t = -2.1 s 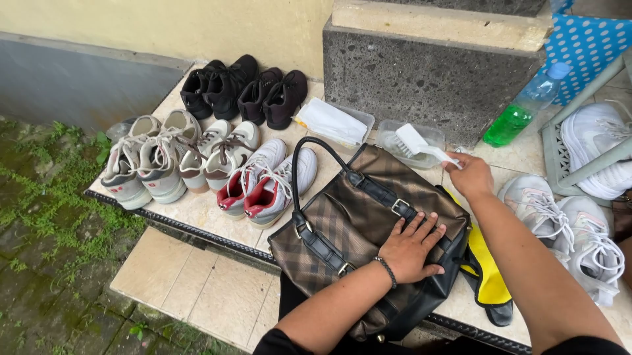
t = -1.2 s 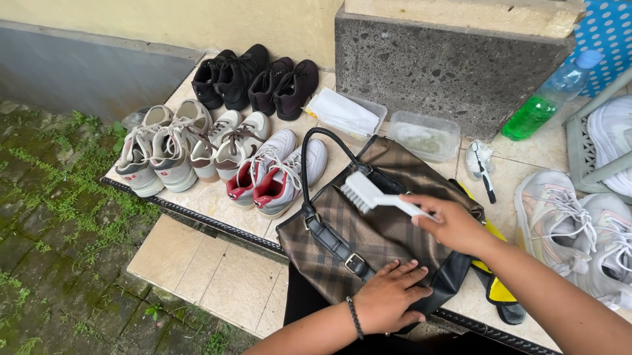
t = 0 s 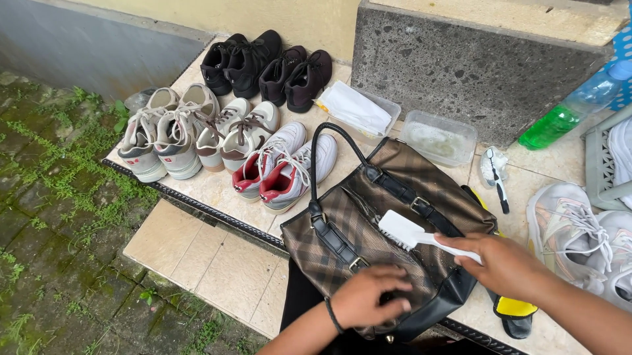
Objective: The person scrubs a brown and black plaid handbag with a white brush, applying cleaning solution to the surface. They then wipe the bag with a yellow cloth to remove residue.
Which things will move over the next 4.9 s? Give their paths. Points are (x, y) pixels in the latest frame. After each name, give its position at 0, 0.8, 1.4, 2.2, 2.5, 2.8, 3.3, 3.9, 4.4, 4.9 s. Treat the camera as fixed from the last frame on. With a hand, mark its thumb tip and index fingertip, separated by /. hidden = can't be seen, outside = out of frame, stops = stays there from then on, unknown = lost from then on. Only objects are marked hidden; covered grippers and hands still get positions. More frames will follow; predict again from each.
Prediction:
white scrub brush: (420, 237) (399, 224) (415, 244) (442, 240) (392, 190) (423, 233) (405, 204) (472, 286) (402, 236) (414, 220)
brown and black plaid handbag: (388, 235) (397, 235) (394, 236) (392, 238) (393, 235) (392, 238) (398, 240) stops
left hand: (407, 306)/(412, 288) (354, 168)/(352, 174) (350, 165)/(351, 171) (351, 164)/(354, 168) (349, 144)/(356, 156) (348, 150)/(353, 159) (340, 138)/(359, 162) (351, 162)/(359, 167) (336, 152)/(365, 167) (350, 154)/(357, 159)
right hand: (459, 260)/(435, 238) (428, 262)/(420, 232) (442, 286)/(434, 255) (478, 284)/(468, 253) (422, 230)/(419, 208) (452, 265)/(447, 244) (443, 245)/(437, 220) (522, 318)/(503, 294) (431, 265)/(419, 244) (450, 259)/(442, 236)

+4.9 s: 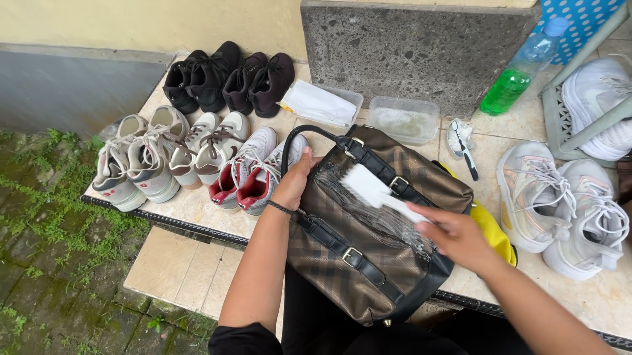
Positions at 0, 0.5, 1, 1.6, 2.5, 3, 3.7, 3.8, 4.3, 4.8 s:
white scrub brush: (384, 197) (455, 263) (400, 222) (385, 221) (345, 210) (404, 229) (382, 242) (386, 240) (376, 244) (338, 221)
left hand: (313, 144)/(324, 150) (319, 163)/(323, 162) (318, 154)/(322, 158) (312, 177)/(315, 174) (297, 152)/(324, 172) (300, 175)/(319, 180) (282, 164)/(313, 187) (282, 160)/(314, 186) (276, 159)/(313, 183) (276, 155)/(313, 180)
right hand: (422, 228)/(412, 208) (495, 288)/(476, 267) (432, 245)/(420, 228) (423, 263)/(415, 234) (377, 248)/(369, 223) (443, 263)/(431, 246) (417, 270)/(407, 246) (423, 272)/(413, 246) (409, 273)/(399, 249) (367, 260)/(358, 232)

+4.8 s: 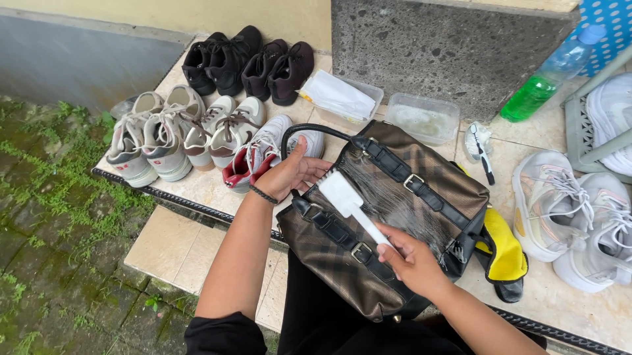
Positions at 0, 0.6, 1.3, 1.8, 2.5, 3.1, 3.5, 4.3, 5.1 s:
white scrub brush: (354, 209) (374, 206) (457, 209) (496, 163) (428, 197) (432, 240) (399, 225) (431, 244) (452, 247)
brown and black plaid handbag: (383, 219) (388, 216) (381, 215) (389, 216) (410, 213) stops
left hand: (299, 138)/(332, 167) (304, 136)/(334, 166) (333, 158)/(339, 159) (351, 153)/(361, 152) (361, 149)/(368, 149) (357, 123)/(374, 155) (354, 124)/(367, 153) (369, 150)/(369, 151) (361, 152)/(360, 159)
right hand: (381, 250)/(374, 222) (404, 250)/(396, 219) (461, 256)/(464, 248) (480, 202)/(490, 206) (454, 241)/(449, 208) (462, 274)/(449, 246) (430, 256)/(414, 233) (465, 273)/(450, 248) (488, 288)/(477, 254)

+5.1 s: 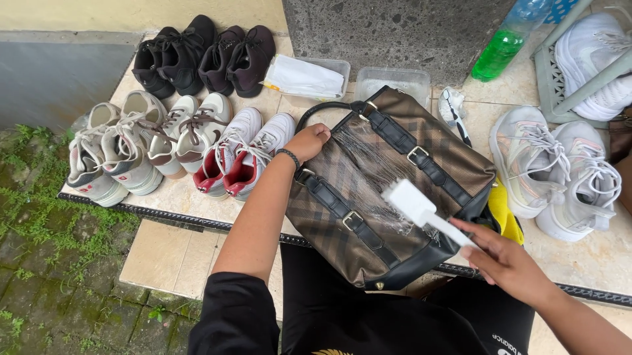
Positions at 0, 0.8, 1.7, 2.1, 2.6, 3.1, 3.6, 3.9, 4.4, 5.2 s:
white scrub brush: (429, 217) (398, 183) (430, 243) (382, 214) (368, 187) (416, 227) (389, 210) (381, 194) (402, 214) (403, 203)
brown and black plaid handbag: (387, 188) (386, 190) (386, 189) (386, 187) (384, 188) (385, 187) (384, 187) (384, 185) (379, 178) (378, 170)
left hand: (328, 133)/(329, 141) (332, 129)/(336, 128) (328, 134)/(330, 131) (327, 132)/(330, 130) (327, 134)/(329, 128) (325, 134)/(326, 130) (319, 126)/(327, 130) (325, 125)/(327, 130) (330, 104)/(334, 106) (332, 106)/(332, 109)
right hand: (467, 252)/(454, 220) (406, 227)/(414, 224) (476, 263)/(442, 240) (413, 228)/(390, 209) (402, 205)/(377, 188) (457, 238)/(430, 224) (422, 224)/(395, 208) (419, 209)/(392, 192) (447, 225)/(420, 209) (437, 207)/(411, 198)

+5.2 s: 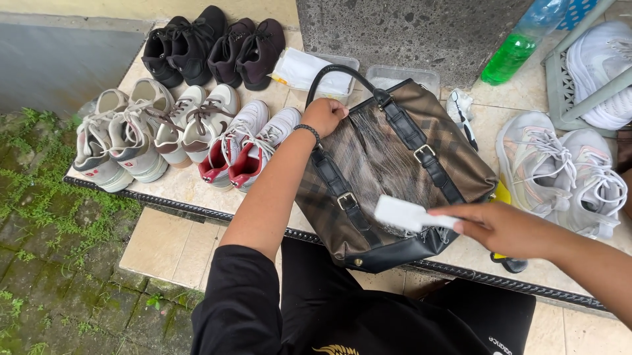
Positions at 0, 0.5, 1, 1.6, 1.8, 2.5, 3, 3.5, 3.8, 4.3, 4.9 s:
white scrub brush: (421, 218) (426, 226) (403, 197) (394, 193) (428, 221) (347, 168) (342, 165) (363, 172) (376, 207) (380, 207) (374, 197)
left hand: (347, 111)/(347, 114) (344, 110)/(343, 112) (342, 109)/(342, 112) (340, 110)/(345, 116) (317, 94)/(317, 99) (315, 123)/(309, 129) (322, 131)/(311, 133) (322, 157)/(321, 152) (319, 154)/(320, 155) (319, 145)/(315, 145) (324, 143)/(318, 147)
right hand: (457, 226)/(429, 214) (466, 231)/(442, 219) (440, 209)/(416, 195) (423, 207)/(402, 190) (469, 236)/(445, 217) (381, 178)/(364, 168) (383, 186)/(367, 174) (391, 203)/(379, 177) (401, 234)/(391, 209) (408, 236)/(395, 209) (408, 222)/(390, 195)

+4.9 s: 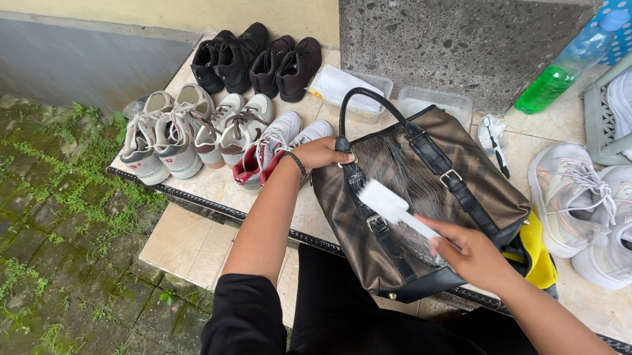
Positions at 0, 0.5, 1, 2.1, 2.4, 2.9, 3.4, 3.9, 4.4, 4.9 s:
white scrub brush: (402, 215) (390, 200) (381, 194) (370, 200) (372, 228) (374, 209) (451, 139) (473, 95) (477, 86) (485, 96)
brown and black plaid handbag: (417, 203) (418, 202) (417, 199) (421, 205) (423, 201) (420, 199) (413, 202) (421, 192) stops
left hand: (354, 158)/(348, 161) (357, 160)/(353, 157) (356, 161)/(351, 156) (342, 153)/(342, 161) (337, 157)/(343, 156) (331, 158)/(344, 156) (339, 151)/(338, 157) (337, 151)/(336, 158) (337, 149)/(335, 155) (333, 148)/(331, 152)
right hand: (435, 243)/(419, 215) (435, 220)/(411, 200) (421, 216)/(400, 196) (398, 234)/(387, 201) (401, 252)/(384, 227) (402, 235)/(386, 208) (479, 163)/(470, 140) (484, 101)/(482, 95) (491, 96)/(489, 87) (500, 108)/(500, 97)

